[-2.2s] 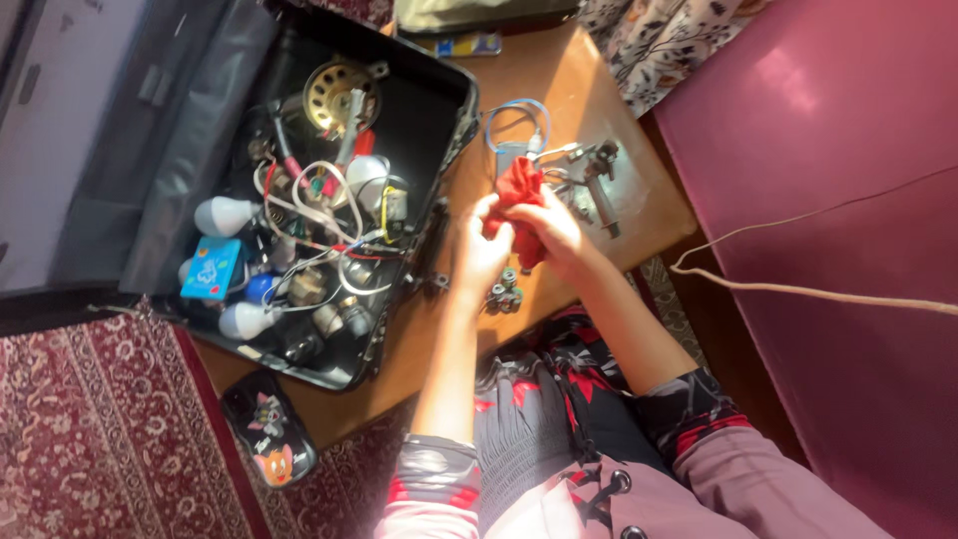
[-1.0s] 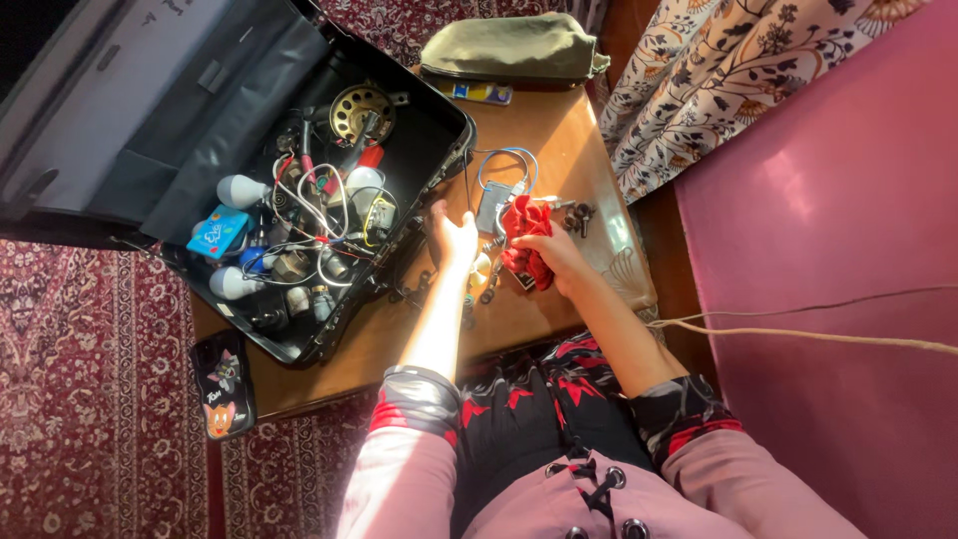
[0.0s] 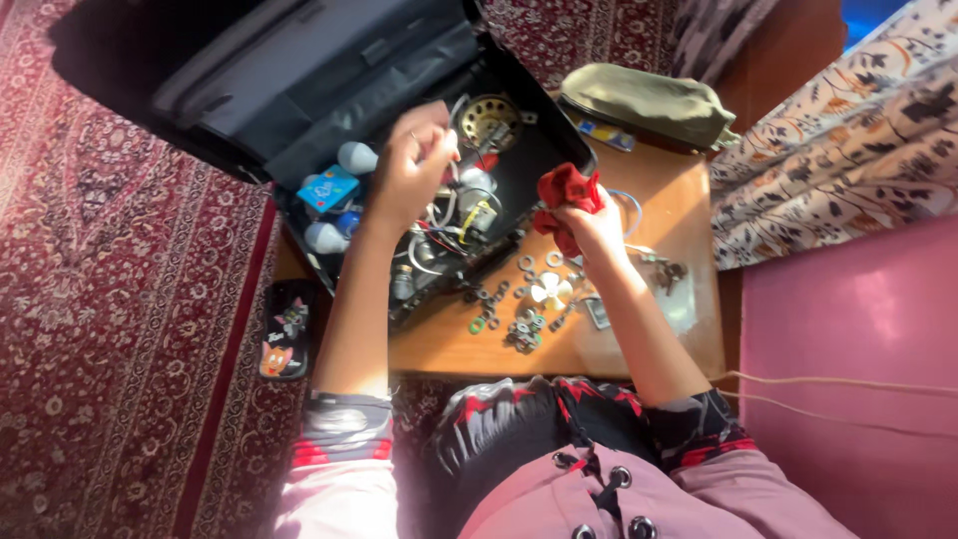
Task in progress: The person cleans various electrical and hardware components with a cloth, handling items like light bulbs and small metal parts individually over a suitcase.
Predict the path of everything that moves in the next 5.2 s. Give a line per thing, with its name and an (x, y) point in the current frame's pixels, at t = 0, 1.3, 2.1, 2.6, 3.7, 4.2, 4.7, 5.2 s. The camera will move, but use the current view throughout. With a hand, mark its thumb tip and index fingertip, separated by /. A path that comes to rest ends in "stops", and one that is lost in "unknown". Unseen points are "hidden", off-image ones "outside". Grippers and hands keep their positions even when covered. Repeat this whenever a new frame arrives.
red cloth: (566, 199) (422, 154) (398, 152) (435, 181) (470, 212) (462, 232) (469, 162) (489, 110)
thin black wire: (457, 117) (397, 162) (389, 157) (403, 171) (435, 209) (428, 214) (414, 146) (430, 174)
left hand: (449, 124)/(448, 147) (372, 176)/(381, 172) (398, 186)/(395, 161) (396, 159)/(401, 155) (425, 228)/(430, 215) (409, 212)/(405, 150) (373, 141)/(393, 138) (399, 199)/(426, 197)
right hand: (557, 212)/(564, 186) (422, 166)/(414, 154) (399, 165)/(392, 133) (432, 161)/(425, 155) (461, 190)/(461, 187) (448, 219)/(448, 215) (457, 170)/(458, 153) (461, 90)/(471, 84)

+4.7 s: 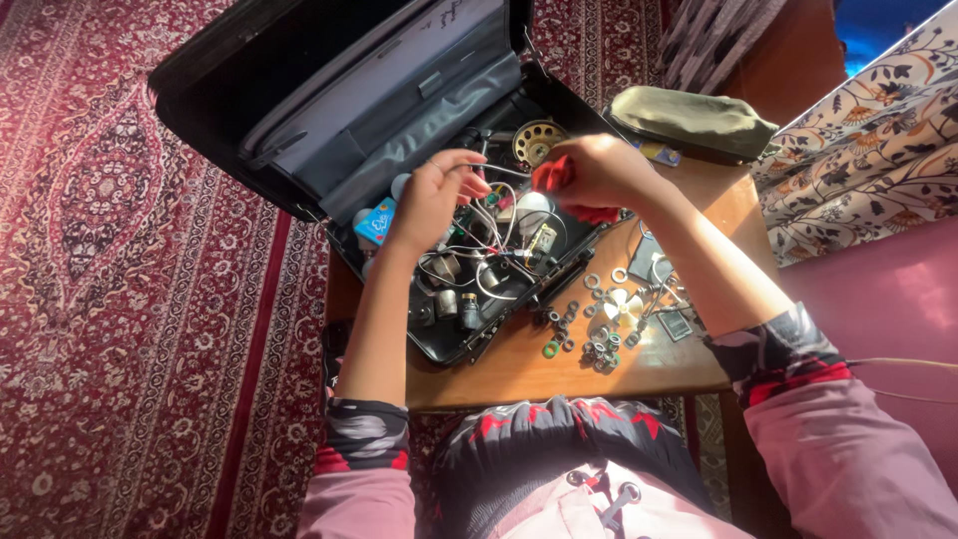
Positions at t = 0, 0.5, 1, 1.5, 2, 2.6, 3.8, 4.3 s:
red cloth: (563, 183) (594, 131) (583, 164) (543, 197) (581, 165) (537, 232) (471, 172) (487, 179)
thin black wire: (506, 171) (524, 197) (520, 193) (504, 231) (512, 208) (501, 223) hidden hidden
left hand: (465, 168)/(481, 165) (486, 224)/(509, 220) (471, 199)/(488, 208) (495, 235)/(511, 245) (489, 234)/(496, 250) (490, 231)/(502, 240) (474, 227)/(481, 218) (475, 219)/(476, 205)
right hand: (553, 191)/(549, 175) (569, 113)/(573, 107) (559, 157)/(607, 132) (550, 161)/(532, 178) (600, 143)/(565, 148) (527, 204)/(516, 206) (500, 223)/(479, 188) (503, 224)/(483, 183)

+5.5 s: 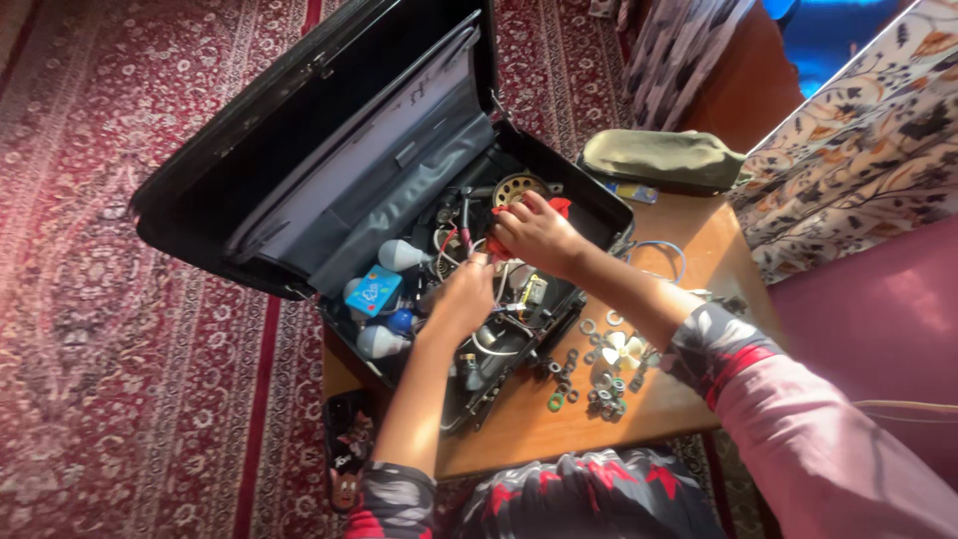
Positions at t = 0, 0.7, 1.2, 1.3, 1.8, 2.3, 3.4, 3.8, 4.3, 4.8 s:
red cloth: (506, 237) (524, 239) (494, 270) (512, 257) (494, 256) (497, 264) (483, 242) (527, 269) (544, 291) (608, 311)
thin black wire: (491, 255) (502, 258) (486, 264) (483, 266) hidden hidden hidden (493, 272) (480, 183) (480, 183)
left hand: (487, 270)/(482, 272) (485, 275)/(491, 275) (470, 287)/(476, 278) (471, 278)/(473, 283) (472, 273)/(473, 269) (480, 275)/(481, 268) (464, 278)/(469, 274) (465, 274)/(476, 282) (544, 273)/(504, 233) (598, 324)/(577, 274)
right hand: (511, 242)/(503, 230) (533, 258)/(522, 224) (499, 285)/(481, 257) (516, 263)/(506, 240) (506, 266)/(489, 239) (506, 272)/(490, 244) (480, 277)/(465, 247) (536, 273)/(526, 234) (549, 309)/(536, 285) (616, 299)/(609, 288)

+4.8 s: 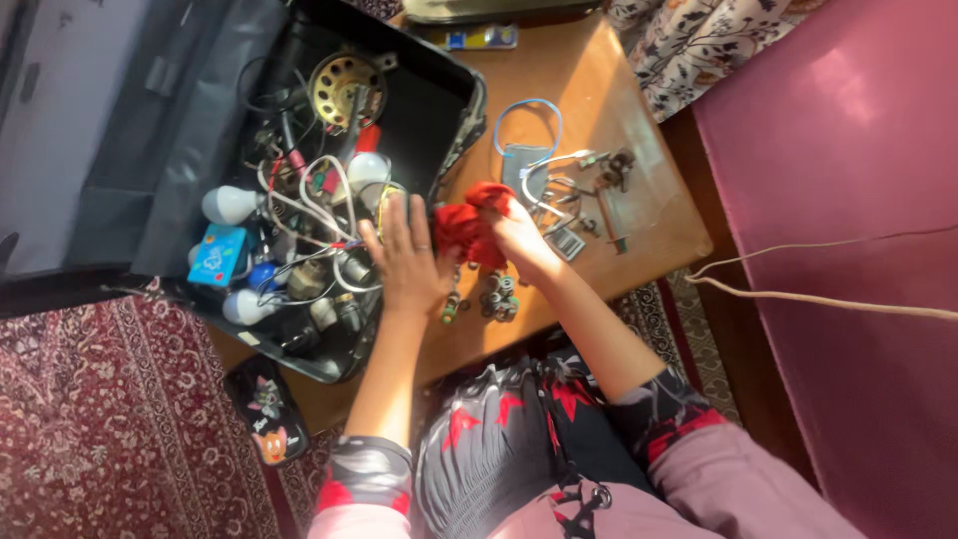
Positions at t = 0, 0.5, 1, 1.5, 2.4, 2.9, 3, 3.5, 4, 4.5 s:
red cloth: (472, 226) (617, 218) (597, 231) (467, 204) (325, 271) (302, 282) (302, 280) (286, 247) (257, 240) (256, 247)
grey pen-shaped tool: (609, 217) (609, 217) (560, 207) (406, 206) (287, 241) (306, 257) hidden hidden hidden hidden
left hand: (458, 247)/(413, 200) (555, 226)/(550, 215) (560, 222)/(554, 216) (423, 206)/(429, 203) (308, 244)/(317, 235) (293, 229)/(325, 252) (286, 234)/(318, 251) (270, 231)/(319, 247) (278, 222)/(329, 234) (274, 235)/(326, 239)
right hand: (477, 211)/(468, 199) (625, 190)/(618, 183) (597, 210)/(585, 212) (496, 181)/(476, 168) (331, 263)/(320, 236) (308, 271)/(284, 255) (308, 270)/(281, 255) (301, 250)/(267, 231) (301, 260)/(258, 240) (311, 270)/(272, 255)

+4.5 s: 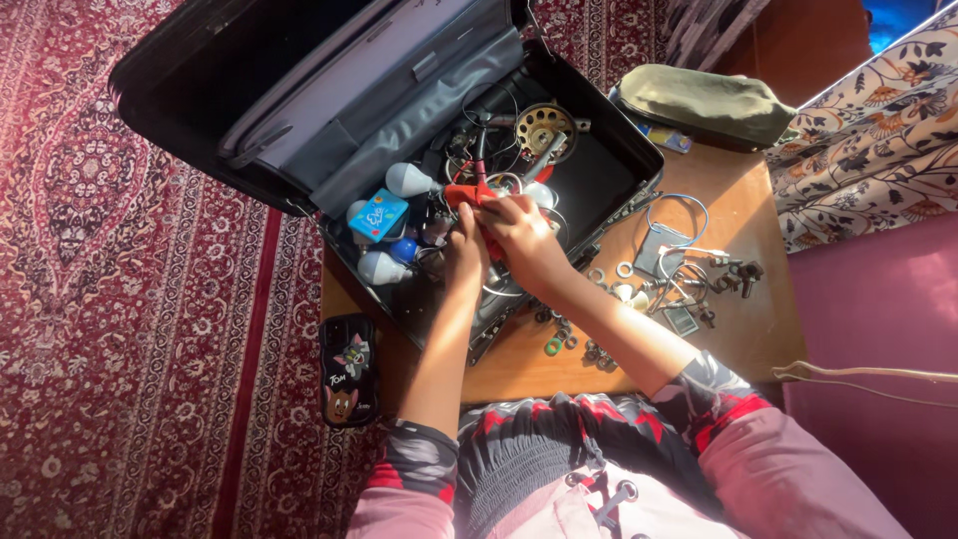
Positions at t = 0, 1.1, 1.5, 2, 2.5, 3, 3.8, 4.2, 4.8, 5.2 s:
red cloth: (473, 204) (509, 225) (525, 225) (485, 217) (518, 211) (540, 206) (537, 218) (558, 223) (612, 203) (549, 218)
grey pen-shaped tool: hidden hidden hidden hidden (512, 182) hidden hidden (532, 206) (503, 218) (528, 221)
left hand: (466, 206)/(483, 230) (487, 220)/(495, 226) (486, 234)/(504, 229) (489, 243)/(488, 225) (510, 234)/(499, 217) (524, 240)/(522, 223) (519, 252)/(515, 231) (520, 246)/(523, 231) (512, 248)/(506, 244) (528, 236)/(522, 226)
right hand: (501, 240)/(482, 215) (521, 229)/(514, 207) (537, 223)/(544, 197) (491, 236)/(489, 214) (513, 218)/(521, 207) (533, 203)/(537, 191) (543, 216)/(548, 204) (577, 202)/(583, 187) (654, 191)/(655, 179) (546, 208)/(552, 195)

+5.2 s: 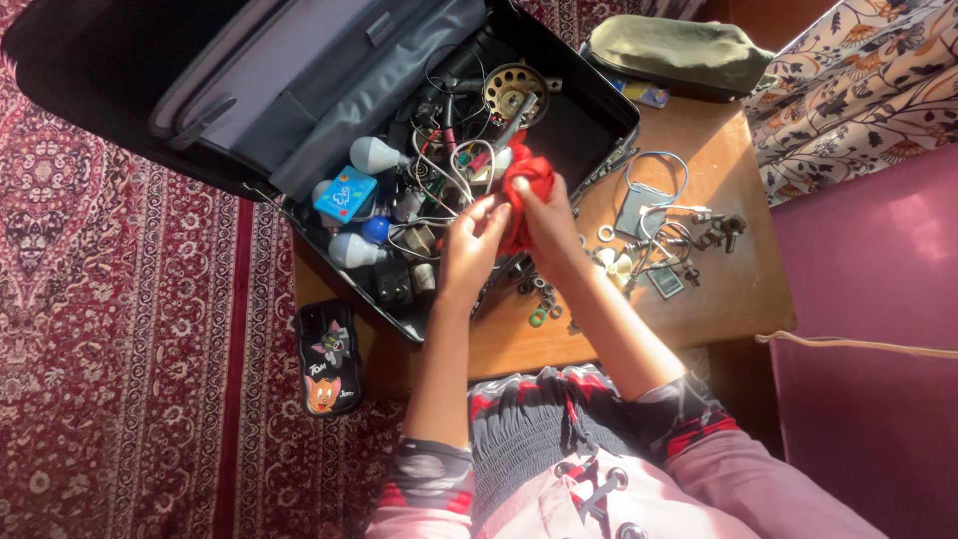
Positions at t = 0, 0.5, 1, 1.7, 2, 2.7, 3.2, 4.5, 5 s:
red cloth: (525, 190) (520, 212) (525, 226) (527, 218) (531, 211) (542, 207) (533, 222) (523, 202) (536, 194)
grey pen-shaped tool: (503, 195) (499, 174) (518, 171) (518, 179) (517, 177) (523, 198) (519, 185) (482, 185) (504, 199)
left hand: (505, 211)/(498, 200) (502, 216)/(501, 192) (503, 209)/(506, 188) (495, 221)/(500, 205) (495, 216)/(501, 198) (506, 233)/(506, 203) (503, 232)/(498, 204) (477, 225)/(474, 201) (497, 233)/(498, 210)
right hand: (521, 180)/(527, 166) (514, 184)/(511, 180) (522, 191)/(516, 196) (524, 188)/(518, 187) (528, 185)/(519, 187) (551, 172)/(535, 178) (530, 186)/(516, 189) (557, 161)/(525, 163) (536, 181)/(541, 167)

